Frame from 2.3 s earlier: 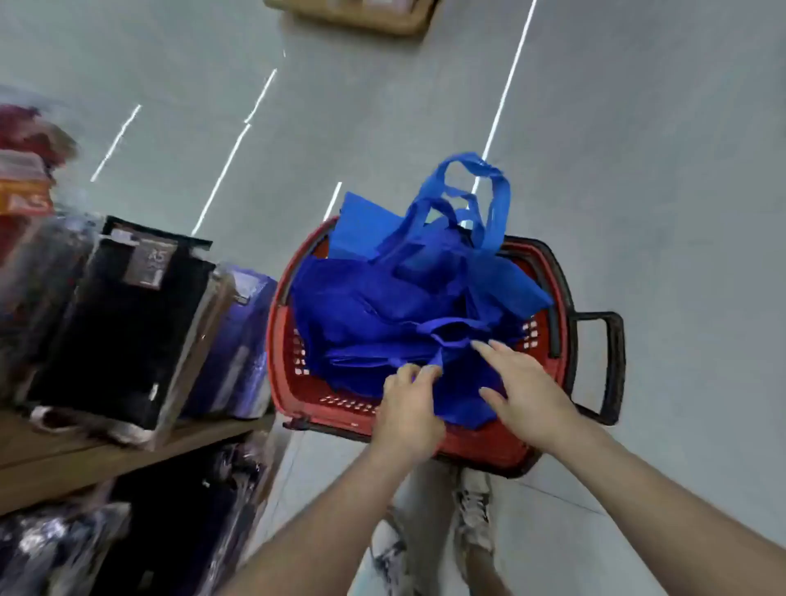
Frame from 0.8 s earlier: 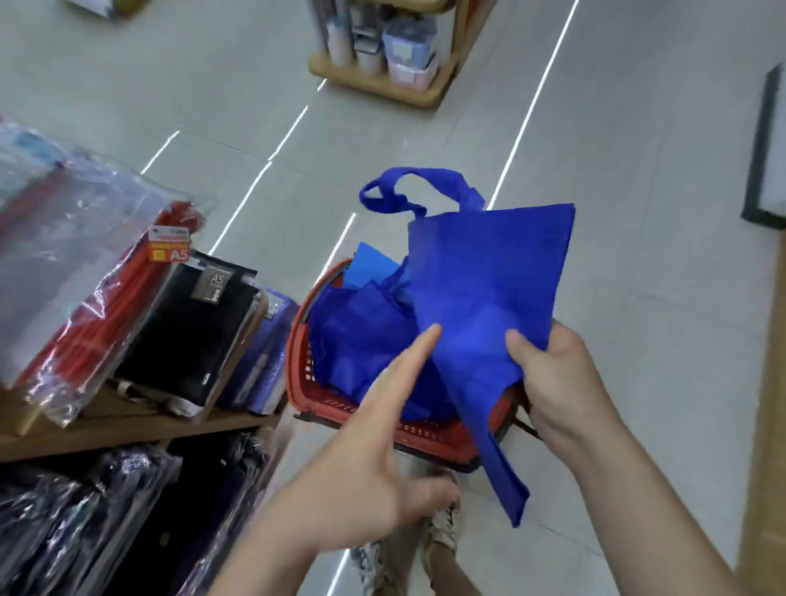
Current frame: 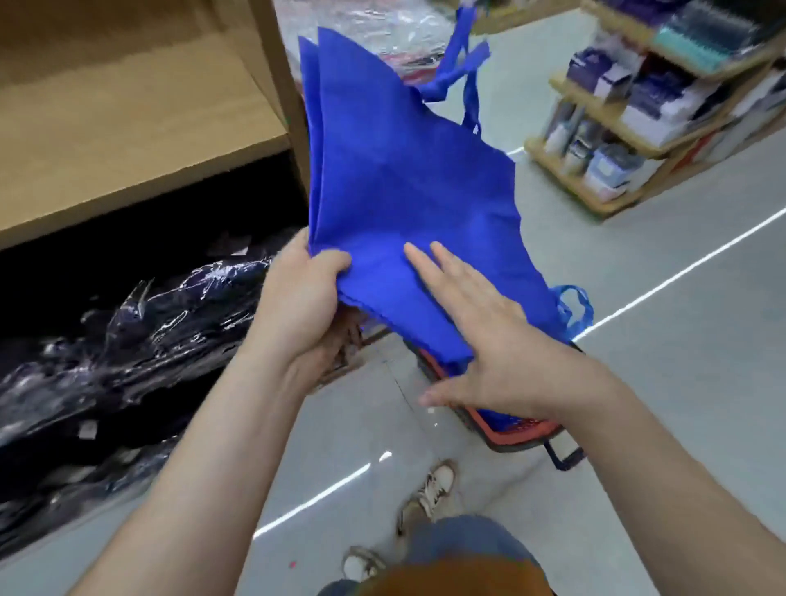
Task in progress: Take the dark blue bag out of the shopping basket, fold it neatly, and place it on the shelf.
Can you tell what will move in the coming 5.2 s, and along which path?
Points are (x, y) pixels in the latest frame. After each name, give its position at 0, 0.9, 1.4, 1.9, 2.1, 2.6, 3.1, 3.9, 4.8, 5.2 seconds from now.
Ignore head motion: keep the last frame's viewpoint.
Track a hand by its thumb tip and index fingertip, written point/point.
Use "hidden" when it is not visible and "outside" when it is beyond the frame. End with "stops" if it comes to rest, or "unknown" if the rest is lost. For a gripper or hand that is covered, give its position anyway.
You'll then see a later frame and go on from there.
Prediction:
dark blue fabric tote bag: (418, 215) outside outside outside outside outside outside outside outside outside
right hand: (408, 399)/(402, 246) outside outside outside outside outside outside outside outside outside

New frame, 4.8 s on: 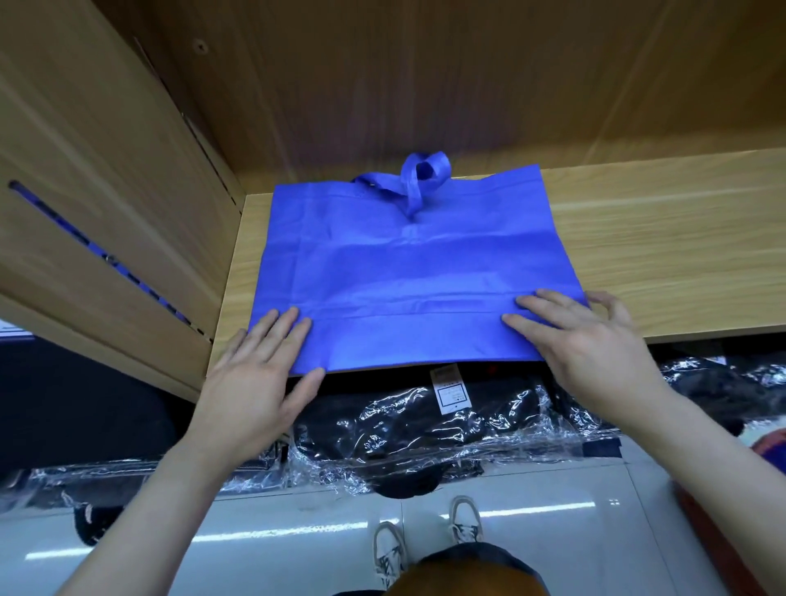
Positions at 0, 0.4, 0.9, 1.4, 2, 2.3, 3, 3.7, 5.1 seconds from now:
dark blue fabric tote bag: (411, 273) (411, 276) (420, 280) (417, 288) (420, 296) (424, 296) (429, 313) (427, 313) (421, 236)
left hand: (315, 371)/(303, 323) (276, 380)/(296, 358) (286, 308)/(274, 333) (284, 316)/(262, 301) (269, 376)/(297, 331) (277, 337)/(285, 326) (344, 312)/(349, 304) (407, 329)/(405, 296) (411, 206)/(429, 207)
right hand: (531, 338)/(511, 318) (559, 365)/(535, 340) (565, 285)/(579, 287) (557, 275)/(592, 254) (556, 351)/(532, 304) (573, 319)/(575, 321) (566, 260)/(585, 271) (581, 248)/(587, 269) (490, 172)/(461, 141)

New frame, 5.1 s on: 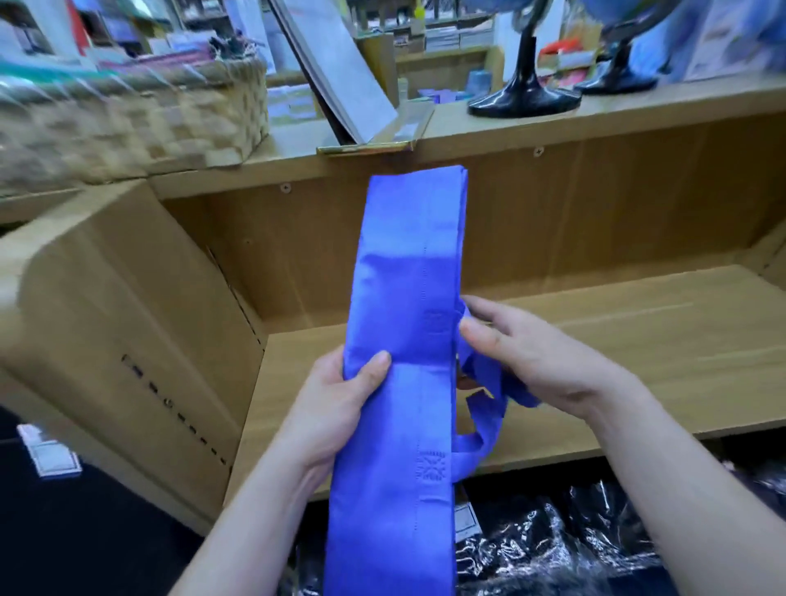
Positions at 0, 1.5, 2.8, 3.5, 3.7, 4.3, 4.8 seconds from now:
dark blue fabric tote bag: (399, 375) (404, 421) (435, 387) (450, 419) (461, 421) (482, 416) (454, 335)
left hand: (391, 353)/(405, 351) (381, 462)/(399, 413) (437, 420)/(419, 423) (445, 401)/(408, 358) (462, 395)/(419, 372) (453, 330)/(442, 323) (408, 326)/(419, 325)
right hand: (436, 334)/(421, 309) (487, 384)/(464, 372) (471, 391)/(483, 394) (465, 412)/(484, 404) (456, 392)/(476, 380) (454, 338)/(454, 336) (486, 340)/(453, 311)

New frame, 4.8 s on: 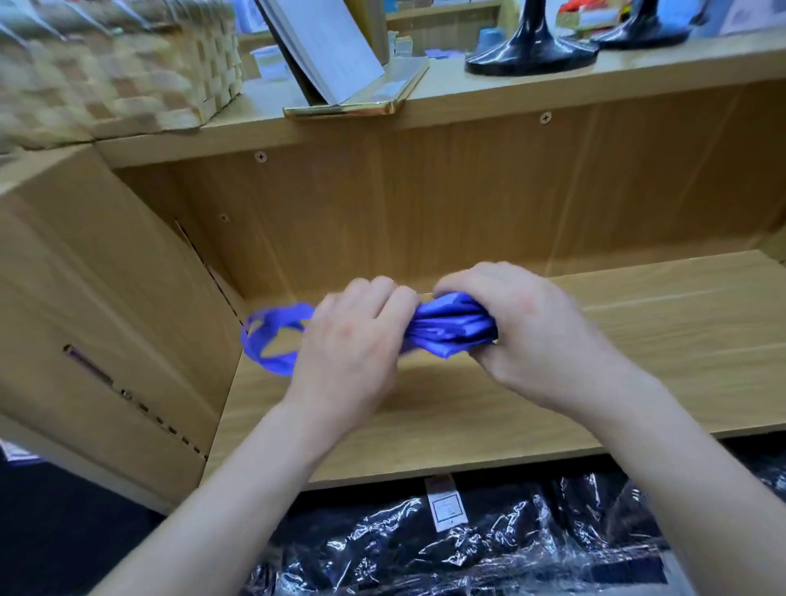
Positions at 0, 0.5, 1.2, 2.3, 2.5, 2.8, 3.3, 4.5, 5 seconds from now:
dark blue fabric tote bag: (436, 326) (413, 416) (423, 351) (444, 346) (439, 348) (414, 362) (415, 370) (483, 397) (511, 406)
left hand: (385, 315)/(398, 314) (393, 446)/(413, 427) (394, 366)/(381, 366) (347, 293)/(393, 315) (399, 346)/(410, 334) (436, 369)/(432, 359) (435, 370)/(427, 359) (334, 344)/(330, 330) (321, 356)/(320, 321)
right hand: (472, 333)/(435, 300) (486, 473)/(450, 452) (457, 353)/(448, 318) (441, 343)/(445, 329) (426, 344)/(438, 329) (431, 315)/(437, 336) (430, 332)/(439, 354) (467, 355)/(485, 354) (470, 366)/(503, 367)

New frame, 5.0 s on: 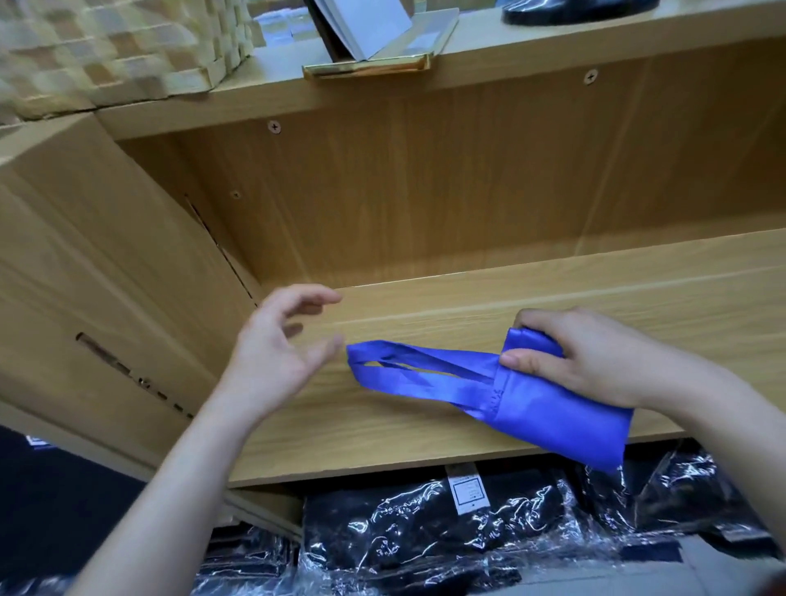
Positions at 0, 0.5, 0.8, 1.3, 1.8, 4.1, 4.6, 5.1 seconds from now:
dark blue fabric tote bag: (553, 399) (576, 408) (568, 424) (570, 438) (486, 420) (538, 457) (489, 406) (494, 422)
left hand: (346, 344)/(344, 307) (451, 420)/(476, 375) (482, 430)/(489, 394) (483, 458)/(464, 429) (462, 438)/(442, 423) unknown
right hand: (509, 356)/(541, 356) (506, 364)/(532, 364) (496, 415)/(516, 383) (503, 429)/(511, 404) (468, 438)/(480, 390) (467, 453)/(453, 414) (449, 374)/(432, 339) (434, 374)/(430, 376)

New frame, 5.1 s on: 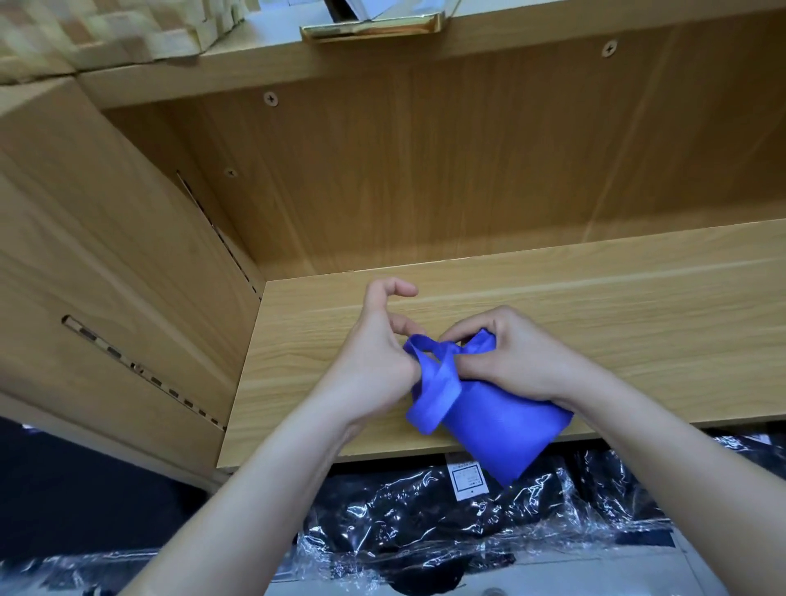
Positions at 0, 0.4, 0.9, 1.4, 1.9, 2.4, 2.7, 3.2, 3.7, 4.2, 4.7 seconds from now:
dark blue fabric tote bag: (497, 412) (498, 406) (512, 426) (504, 435) (470, 464) (551, 462) (554, 441) (492, 376) (469, 359) (457, 331) (478, 302)
left hand: (432, 361)/(419, 294) (474, 413)/(429, 332) (386, 345)/(416, 375) (462, 375)/(447, 308) (432, 312)/(440, 301) (440, 381)/(444, 281) (429, 352)/(395, 381) (514, 449)/(467, 349) (460, 420)/(444, 332) (447, 380)/(426, 305) (457, 344)/(441, 334)
right hand: (436, 362)/(432, 364) (441, 356)/(436, 362) (449, 372)/(448, 376) (442, 388)/(428, 374) (405, 407)/(402, 410) (456, 394)/(457, 414) (473, 370)/(474, 386) (470, 309)/(463, 312) (457, 359)/(461, 295) (441, 346)/(439, 306) (458, 312)/(484, 278)

